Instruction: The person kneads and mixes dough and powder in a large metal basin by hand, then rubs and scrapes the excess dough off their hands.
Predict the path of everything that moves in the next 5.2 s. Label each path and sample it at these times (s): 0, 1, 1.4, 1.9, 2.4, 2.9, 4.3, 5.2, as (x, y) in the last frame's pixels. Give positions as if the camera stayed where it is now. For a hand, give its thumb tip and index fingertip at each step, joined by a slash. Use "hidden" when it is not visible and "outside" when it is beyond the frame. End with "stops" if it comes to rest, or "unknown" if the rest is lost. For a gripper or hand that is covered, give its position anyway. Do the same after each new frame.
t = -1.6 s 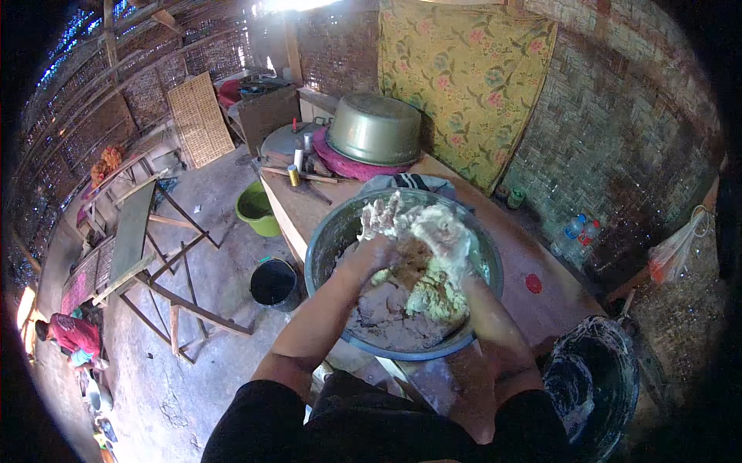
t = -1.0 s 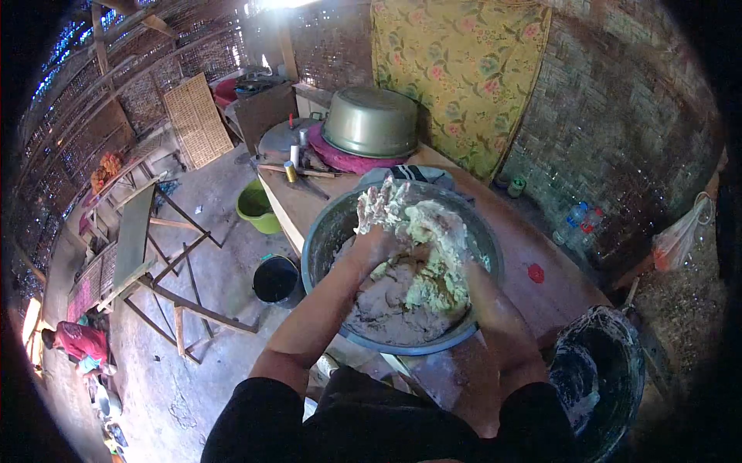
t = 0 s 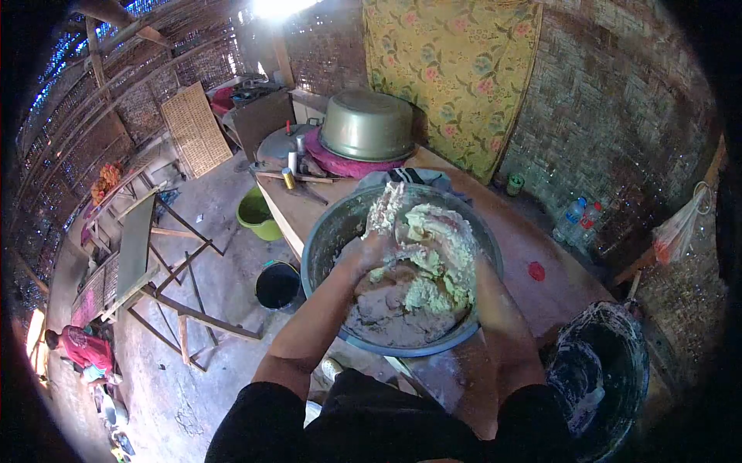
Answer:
left hand: (420, 249)/(399, 199) (372, 195)/(394, 196) (346, 194)/(379, 181) (371, 200)/(401, 189) (381, 209)/(402, 199) (382, 216)/(402, 207) (410, 238)/(407, 208) (388, 242)/(394, 234)
right hand: (423, 232)/(421, 214) (432, 221)/(424, 214) (424, 215)/(425, 195) (409, 231)/(412, 209) (421, 228)/(425, 207) (424, 227)/(428, 207) (430, 223)/(438, 202) (441, 207)/(441, 197)

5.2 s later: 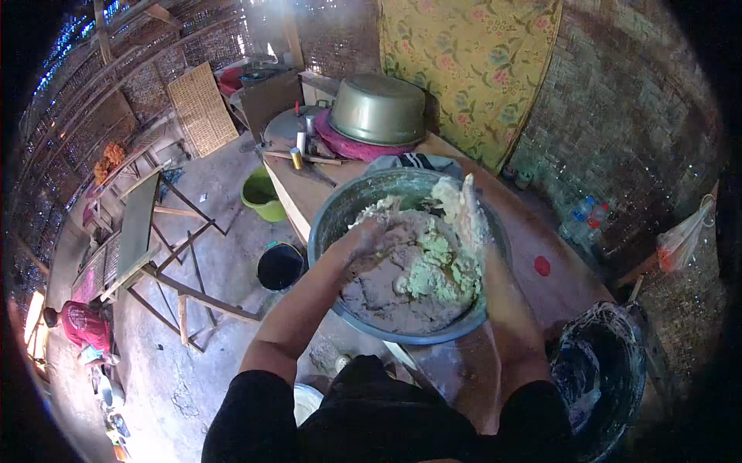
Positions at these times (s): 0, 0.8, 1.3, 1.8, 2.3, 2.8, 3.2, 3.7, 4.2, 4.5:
pale dough: (409, 273) (395, 239) (403, 240) (401, 251) (410, 258) (407, 262) (398, 254) (407, 258) (397, 246) (395, 242)
left hand: (398, 227)/(405, 219) (387, 204)/(396, 191) (389, 212)/(395, 196) (373, 240)/(385, 212) (377, 272)/(385, 263) (427, 230)/(432, 221) (407, 216)/(418, 208) (423, 225)/(426, 219) (397, 204)/(407, 202) (395, 210)/(405, 200)
right hand: (456, 193)/(454, 184) (346, 269)/(347, 264) (353, 272)/(354, 262) (418, 299)/(414, 279) (446, 232)/(445, 232) (450, 225)/(453, 221) (428, 239)/(436, 226) (452, 240)/(445, 233) (391, 305)/(379, 291) (372, 299)/(363, 292)

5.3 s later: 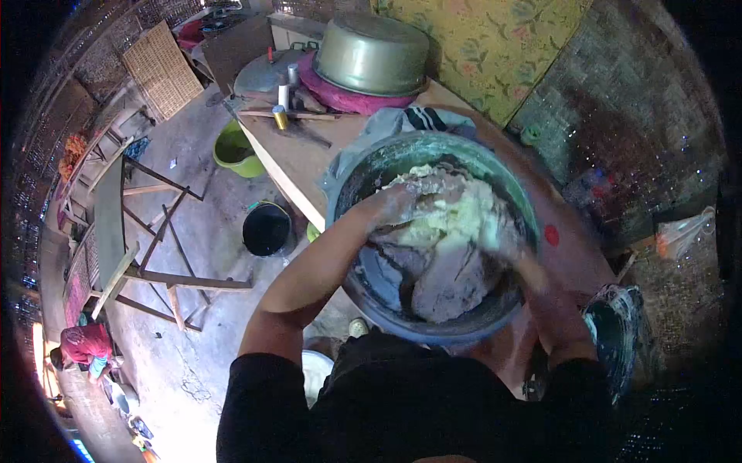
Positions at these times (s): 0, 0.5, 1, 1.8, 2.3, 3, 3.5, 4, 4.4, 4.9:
pale dough: (443, 241) (437, 239) (434, 229) (439, 233) (444, 238) (433, 237) (438, 240) (434, 232) (432, 227) (441, 236)
left hand: (438, 203)/(449, 190) (432, 193)/(441, 190) (428, 185)/(439, 182) (422, 186)/(428, 180) (434, 201)/(444, 191) (414, 179)/(422, 170) (422, 183)/(427, 186) (421, 202)/(423, 191) (420, 199)/(421, 192) (413, 187)/(419, 174)
right hand: (475, 228)/(477, 204) (445, 284)/(437, 266) (382, 271)/(370, 260) (494, 256)/(487, 230) (455, 240)/(457, 220) (482, 232)/(482, 213) (506, 242)/(498, 224) (441, 276)/(434, 279) (422, 259)/(415, 262) (451, 243)/(436, 237)

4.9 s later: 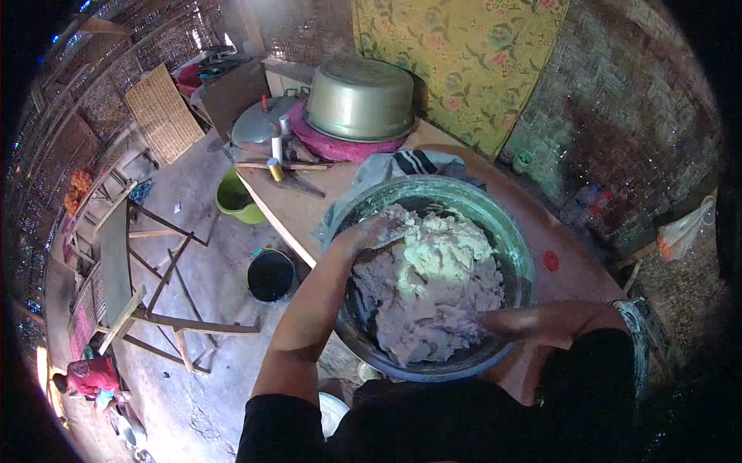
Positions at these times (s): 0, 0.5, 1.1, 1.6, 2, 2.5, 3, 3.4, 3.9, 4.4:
pale dough: (431, 281) (428, 276) (448, 273) (435, 280) (434, 281) (431, 274) (428, 280) (430, 279) (429, 278) (434, 258)
left hand: (402, 234)/(408, 220) (397, 235)/(406, 222) (421, 285)/(423, 271) (422, 217)/(426, 219) (427, 240)/(438, 228) (442, 237)/(452, 227) (427, 224)/(439, 220) (415, 215)/(423, 209) (421, 228)/(428, 215) (435, 257)/(436, 236)
right hand: (437, 290)/(424, 284) (443, 229)/(441, 231) (474, 185)/(467, 176) (461, 255)/(455, 243) (419, 330)/(414, 324) (382, 317)/(374, 314) (422, 317)/(411, 311) (477, 236)/(472, 216) (458, 205)/(456, 198) (437, 241)/(430, 240)

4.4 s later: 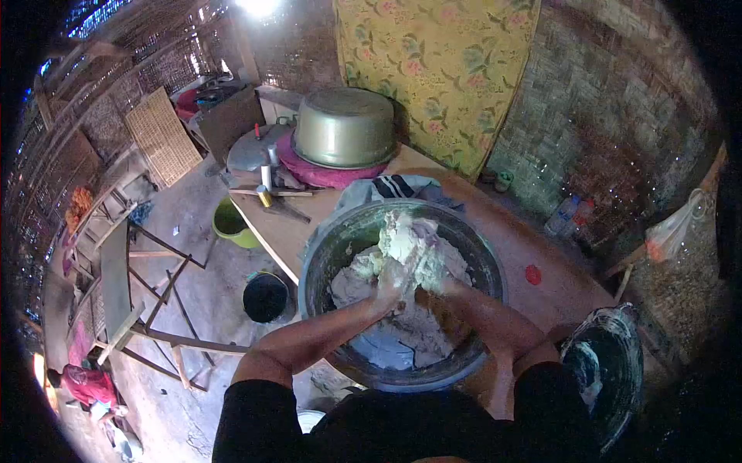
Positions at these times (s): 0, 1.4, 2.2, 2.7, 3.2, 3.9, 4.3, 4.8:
pale dough: (406, 275) (400, 288) (406, 286) (394, 285) (400, 287) (404, 284) (394, 288) (394, 274)
left hand: (407, 274)/(408, 255) (391, 240)/(399, 235) (390, 245)/(390, 232) (384, 250)/(389, 236) (381, 234)/(387, 227) (391, 239)/(391, 237) (385, 224)/(392, 217) (375, 220)/(385, 223)
right hand: (407, 259)/(402, 259) (370, 352)/(366, 351) (339, 335)/(339, 334) (369, 358)/(378, 365) (383, 365)/(389, 370) (349, 351)/(348, 355) (398, 328)/(402, 329) (331, 310)/(336, 312)

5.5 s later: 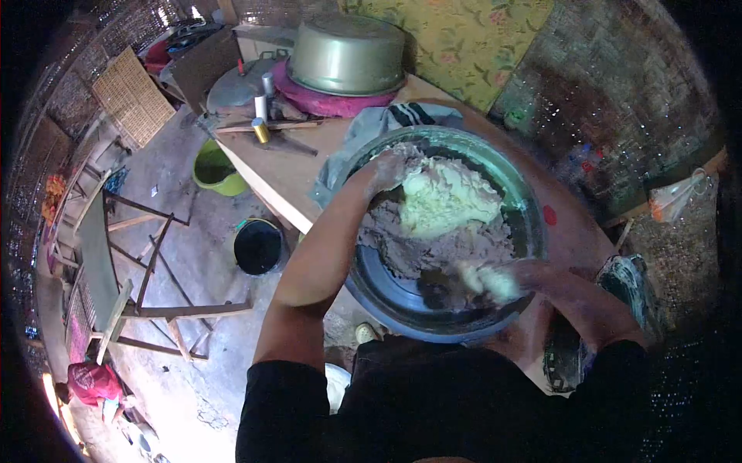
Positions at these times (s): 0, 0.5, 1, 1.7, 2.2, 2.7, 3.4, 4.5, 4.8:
left hand: (417, 161)/(420, 163) (430, 173)/(432, 159) (432, 167)/(441, 161) unknown
right hand: (476, 289)/(473, 289) (446, 196)/(443, 188) (461, 236)/(456, 221) (437, 304)/(429, 298) (404, 300)/(396, 295) (476, 208)/(463, 201) (443, 184)/(432, 182) (420, 303)/(415, 308) (504, 248)/(493, 255)

